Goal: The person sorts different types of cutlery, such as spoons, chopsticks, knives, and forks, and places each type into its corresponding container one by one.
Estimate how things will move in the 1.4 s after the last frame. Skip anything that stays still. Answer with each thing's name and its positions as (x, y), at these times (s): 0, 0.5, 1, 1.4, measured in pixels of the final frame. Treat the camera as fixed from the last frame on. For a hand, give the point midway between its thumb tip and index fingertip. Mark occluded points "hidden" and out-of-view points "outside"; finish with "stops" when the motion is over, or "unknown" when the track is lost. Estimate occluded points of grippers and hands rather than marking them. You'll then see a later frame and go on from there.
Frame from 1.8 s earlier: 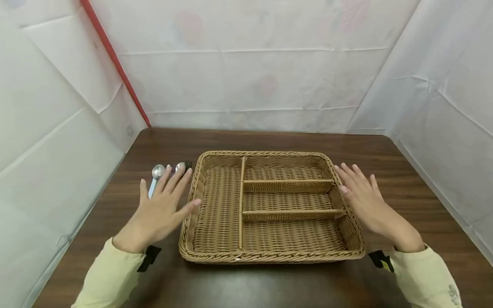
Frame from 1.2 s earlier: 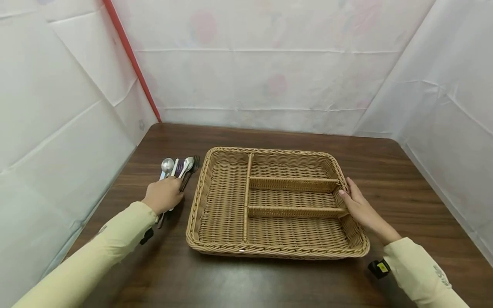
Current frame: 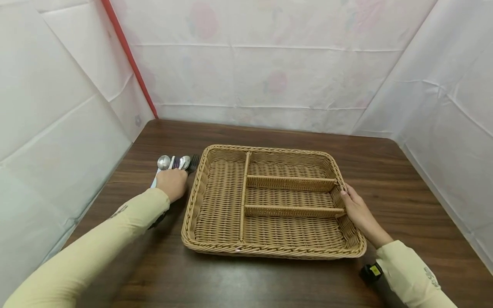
black metal fork: (186, 178) (181, 180) (181, 156) (220, 157)
left hand: (172, 183) (174, 183) (171, 165) (205, 164)

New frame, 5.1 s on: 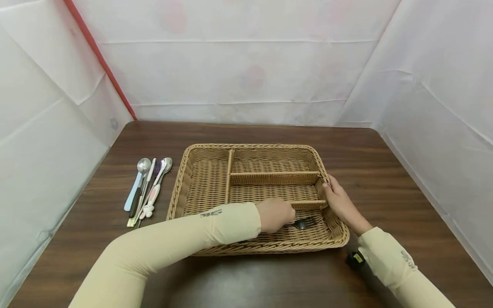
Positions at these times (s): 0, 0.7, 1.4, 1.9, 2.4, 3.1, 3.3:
black-handled steel spoon: (139, 187) (139, 187) (139, 187) (139, 185) (137, 178) (177, 152) (208, 152)
left hand: (275, 223) (156, 173) (128, 192) (131, 191) (128, 183) (163, 161) (189, 161)

